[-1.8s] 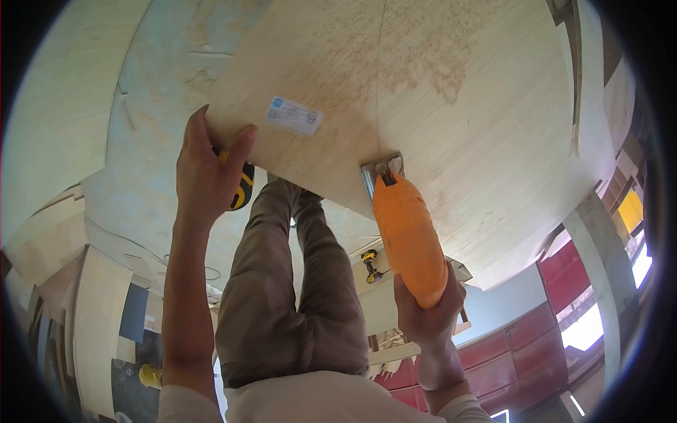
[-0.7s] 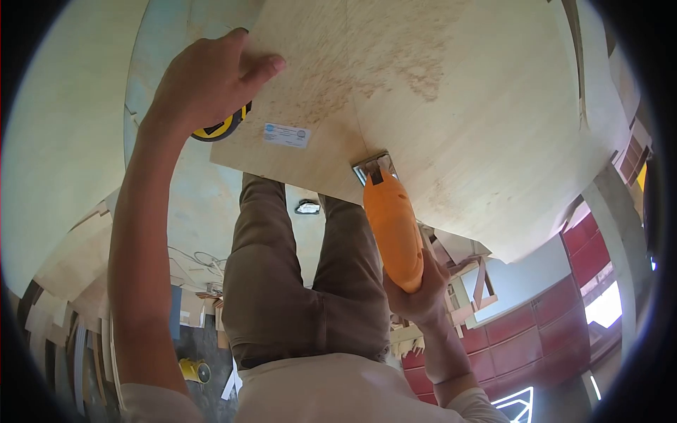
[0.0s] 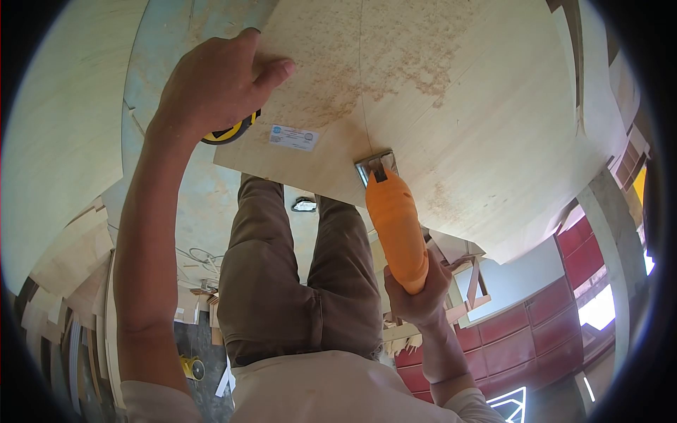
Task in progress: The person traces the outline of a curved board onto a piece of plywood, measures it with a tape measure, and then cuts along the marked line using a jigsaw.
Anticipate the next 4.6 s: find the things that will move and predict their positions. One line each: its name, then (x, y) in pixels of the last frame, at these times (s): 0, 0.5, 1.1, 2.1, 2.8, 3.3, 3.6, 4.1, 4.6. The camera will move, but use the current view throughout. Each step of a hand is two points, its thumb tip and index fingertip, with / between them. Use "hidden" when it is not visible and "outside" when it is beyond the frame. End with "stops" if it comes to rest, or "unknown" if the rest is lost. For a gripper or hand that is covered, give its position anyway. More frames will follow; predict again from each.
orange jigsaw: (397, 224) (395, 222) (395, 218) (394, 211) (394, 202) (393, 193) (392, 186) (393, 178) (393, 170)
yellow and black tape measure: (228, 127) (231, 128) (232, 132) (233, 137) (232, 141) (232, 143) hidden hidden hidden
right hand: (389, 270)/(404, 256) (387, 267)/(403, 252) (384, 266)/(401, 251) (382, 260)/(400, 248) (379, 254)/(402, 245) (377, 249)/(401, 232) (375, 245)/(401, 227) (374, 239)/(401, 220) (372, 236)/(400, 216)

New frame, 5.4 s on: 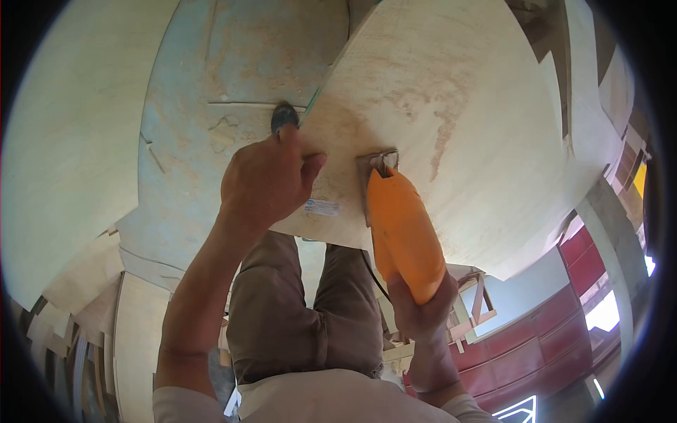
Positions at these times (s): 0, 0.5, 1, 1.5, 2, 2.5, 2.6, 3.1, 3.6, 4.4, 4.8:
orange jigsaw: (403, 228) (452, 253) (450, 259) (446, 264) (447, 261) (449, 259) (449, 259) (450, 255) (452, 253) stops
left hand: (317, 159)/(285, 150) (394, 212)/(373, 203) (407, 202)/(387, 198) (403, 206)/(384, 203) (403, 206)/(382, 204) (402, 206)/(381, 206) (402, 206)/(382, 205) (399, 207)/(382, 203) (400, 208)/(381, 204) (408, 197)/(390, 190) (410, 198)/(389, 190)
right hand: (388, 278)/(405, 258) (445, 285)/(453, 271) (442, 297)/(453, 278) (441, 291)/(451, 286) (444, 288)/(451, 278) (445, 287)/(451, 278) (446, 287)/(451, 277) (444, 289)/(452, 274) (445, 284)/(454, 271) stops

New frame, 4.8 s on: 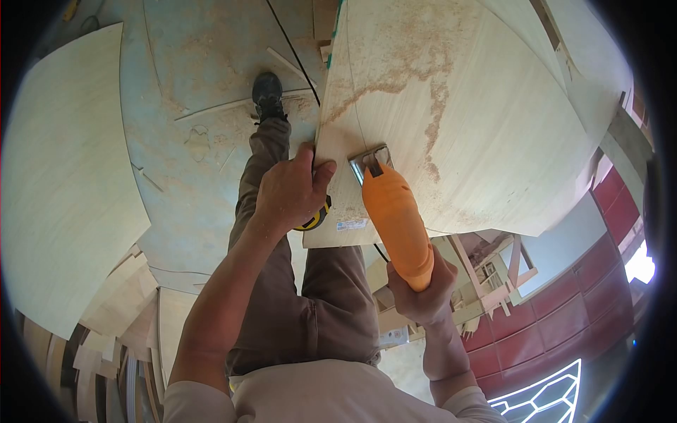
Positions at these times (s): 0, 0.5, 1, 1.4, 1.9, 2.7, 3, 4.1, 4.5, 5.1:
orange jigsaw: (396, 220) (395, 216) (394, 213) (394, 210) (393, 206) (391, 200) (391, 197) (389, 186) (389, 182) (389, 177)

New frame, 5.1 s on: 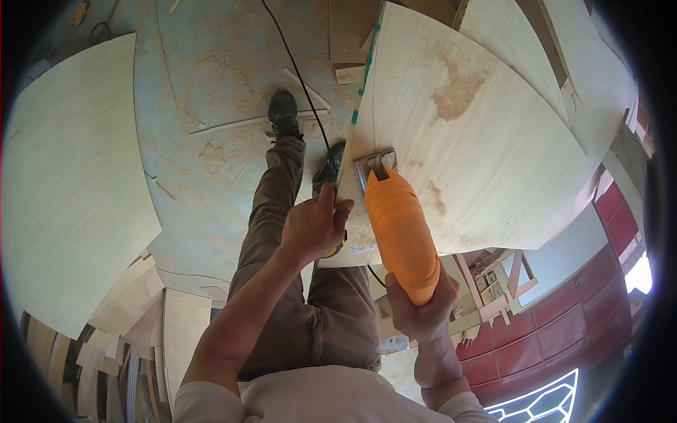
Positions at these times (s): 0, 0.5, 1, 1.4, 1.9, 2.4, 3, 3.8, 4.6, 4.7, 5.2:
orange jigsaw: (401, 228) (408, 240) (415, 248) (415, 245) (416, 244) (416, 242) (417, 239) (417, 237) (417, 234) stops
left hand: (347, 205)/(331, 200) (358, 217)/(342, 212) (377, 216)/(364, 210) stops
right hand: (394, 275)/(406, 258) (402, 283)/(413, 267) (410, 285)/(420, 273) (409, 283)/(419, 271) (411, 281)/(419, 269) (404, 284)/(420, 276) (405, 282)/(421, 272) (404, 281)/(422, 269) stops

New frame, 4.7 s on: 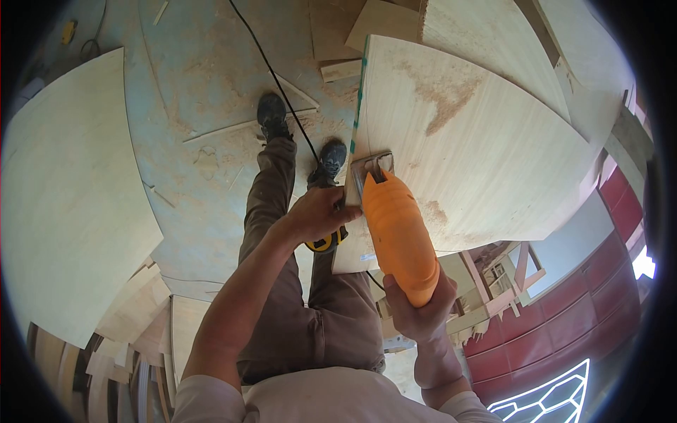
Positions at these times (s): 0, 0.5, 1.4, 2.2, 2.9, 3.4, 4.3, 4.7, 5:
orange jigsaw: (399, 232) (398, 228) (399, 224) (399, 218) (398, 214) (399, 206) (397, 198) (398, 193) (398, 187)
left hand: (359, 213)/(343, 210) (358, 214)/(343, 210) (359, 214)/(347, 208) (359, 214)/(347, 207) (359, 211)/(348, 207) (359, 211)/(349, 205) (351, 226)/(350, 213) stops
right hand: (383, 281)/(405, 269) (382, 279)/(404, 266) (382, 276)/(405, 263) (380, 272)/(404, 257) (380, 271)/(403, 258) (380, 266)/(404, 249) (378, 260)/(401, 242) (375, 258)/(400, 238) (376, 251)/(402, 233)

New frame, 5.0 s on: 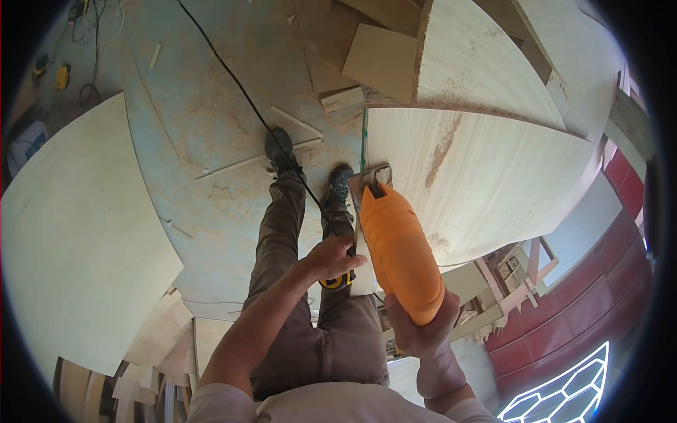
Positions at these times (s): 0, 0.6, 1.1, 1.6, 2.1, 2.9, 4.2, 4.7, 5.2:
orange jigsaw: (400, 246) (400, 242) (399, 243) (401, 239) (401, 235) (401, 228) (401, 220) (402, 217) (403, 214)
left hand: (363, 261)/(363, 246) (363, 261)/(361, 249) (367, 248)/(371, 230) (366, 248)/(372, 232) stops
right hand: (384, 298)/(404, 282) (384, 297)/(404, 281) (386, 298)/(404, 281) (385, 298)/(404, 280) (385, 293)/(406, 274) (383, 290)/(407, 270) (382, 290)/(405, 263) stops

